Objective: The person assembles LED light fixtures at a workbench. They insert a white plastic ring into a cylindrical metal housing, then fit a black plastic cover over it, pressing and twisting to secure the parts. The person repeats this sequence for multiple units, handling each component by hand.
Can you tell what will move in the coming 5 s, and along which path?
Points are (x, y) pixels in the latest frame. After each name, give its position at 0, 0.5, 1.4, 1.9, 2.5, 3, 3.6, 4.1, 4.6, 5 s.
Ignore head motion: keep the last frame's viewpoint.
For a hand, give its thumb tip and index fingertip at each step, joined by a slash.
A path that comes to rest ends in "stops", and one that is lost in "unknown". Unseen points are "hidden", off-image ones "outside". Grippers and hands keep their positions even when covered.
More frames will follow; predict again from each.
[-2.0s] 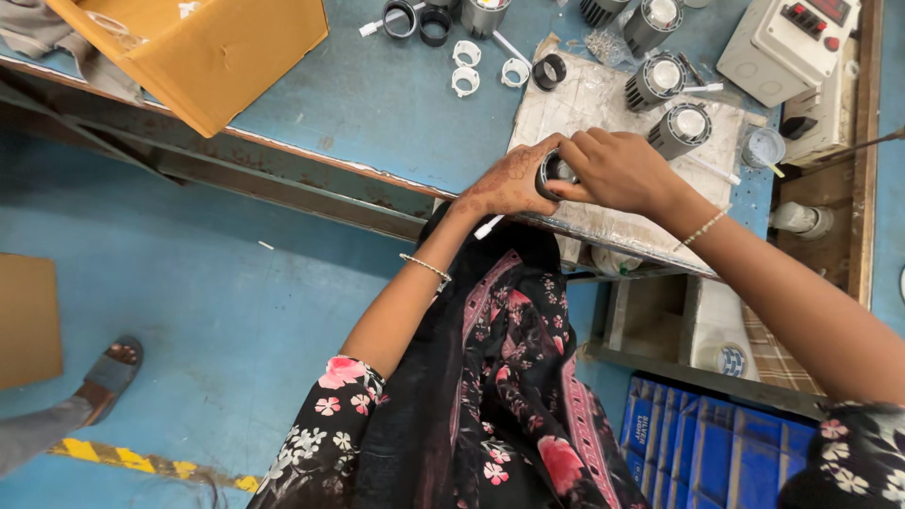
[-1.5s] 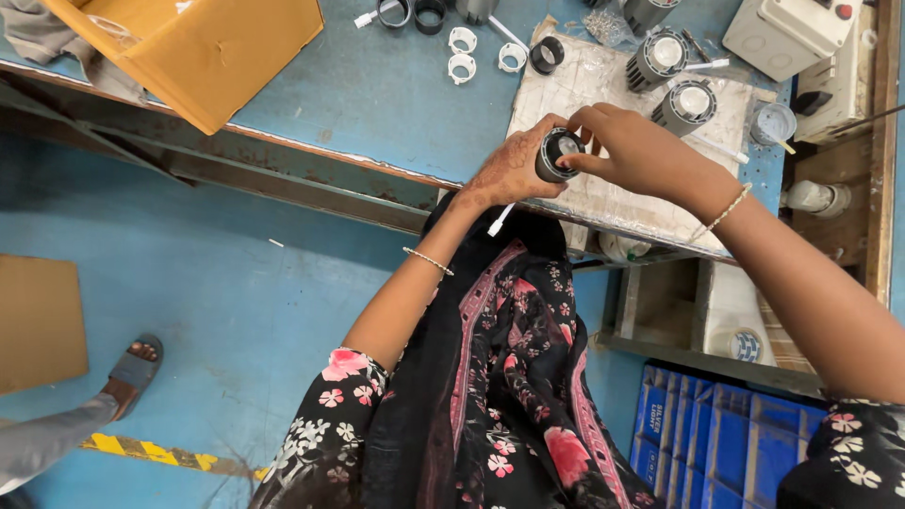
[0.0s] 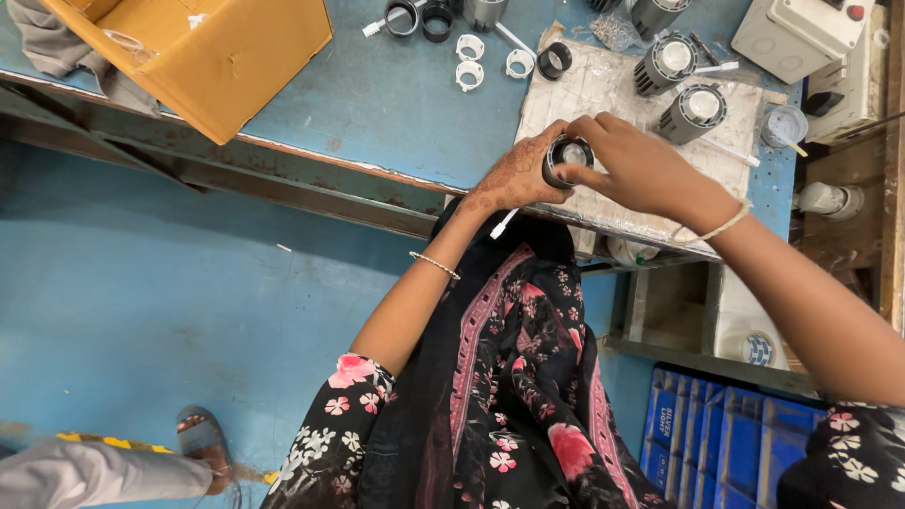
right hand: (558, 170)/(582, 140) (561, 174)/(583, 146) (561, 158)/(591, 150) (566, 169)/(574, 138) (566, 167)/(572, 136) (561, 171)/(565, 131) (558, 167)/(562, 131) (549, 155)/(585, 143) (551, 158)/(587, 150) (562, 172)/(577, 142)

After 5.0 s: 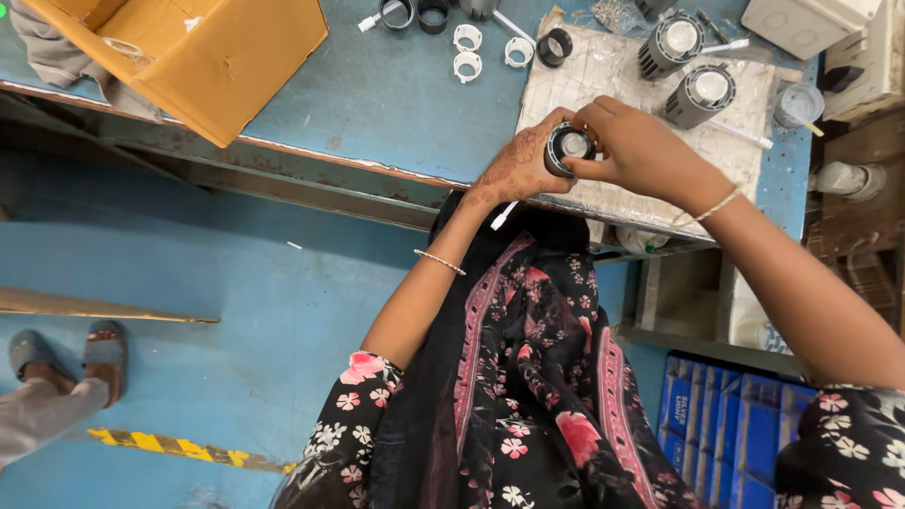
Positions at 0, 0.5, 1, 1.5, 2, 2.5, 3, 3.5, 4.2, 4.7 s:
grey cylindrical LED housing with black ring cover: (567, 150) (564, 150) (561, 149) (563, 150) (558, 157) (513, 333) (515, 371) (560, 249) (558, 146) (551, 140)
left hand: (571, 185)/(577, 125) (568, 183)/(570, 120) (567, 185)/(574, 123) (566, 187)/(570, 117) (565, 194)/(575, 122) (516, 349)/(519, 299) (518, 397)/(526, 336) (550, 285)/(573, 202) (558, 183)/(591, 98) (555, 182)/(578, 91)
right hand: (566, 161)/(581, 130) (571, 166)/(569, 122) (546, 146)/(581, 132) (558, 168)/(572, 122) (546, 167)/(573, 136) (515, 314)/(522, 320) (518, 340)/(512, 338) (569, 242)/(579, 245) (589, 121)/(583, 160) (558, 180)/(553, 136)

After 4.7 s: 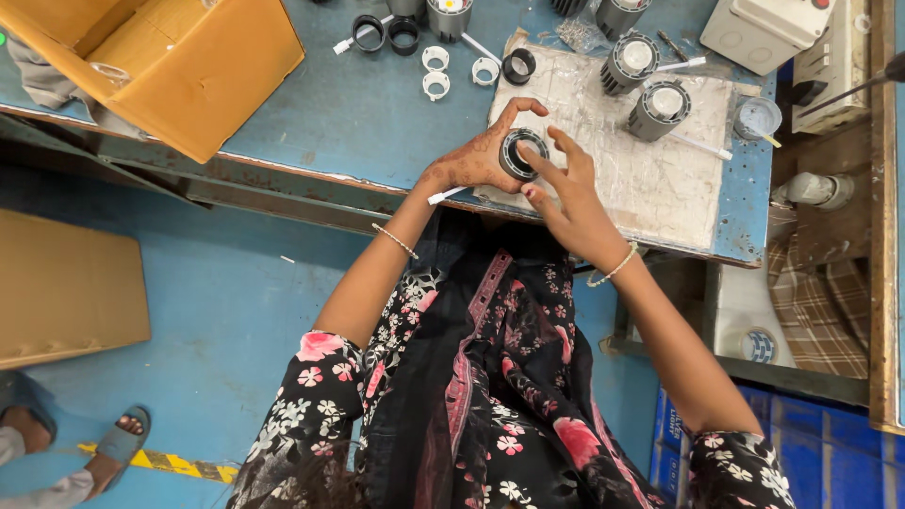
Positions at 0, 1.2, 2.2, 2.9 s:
grey cylindrical LED housing with black ring cover: (522, 154) (537, 150) (541, 156) outside
left hand: (528, 194)/(546, 108) (542, 185)/(553, 111) (540, 186)/(551, 123) outside
right hand: (529, 192)/(522, 150) (545, 166)/(550, 132) (527, 150)/(564, 141) (577, 107)/(569, 137)

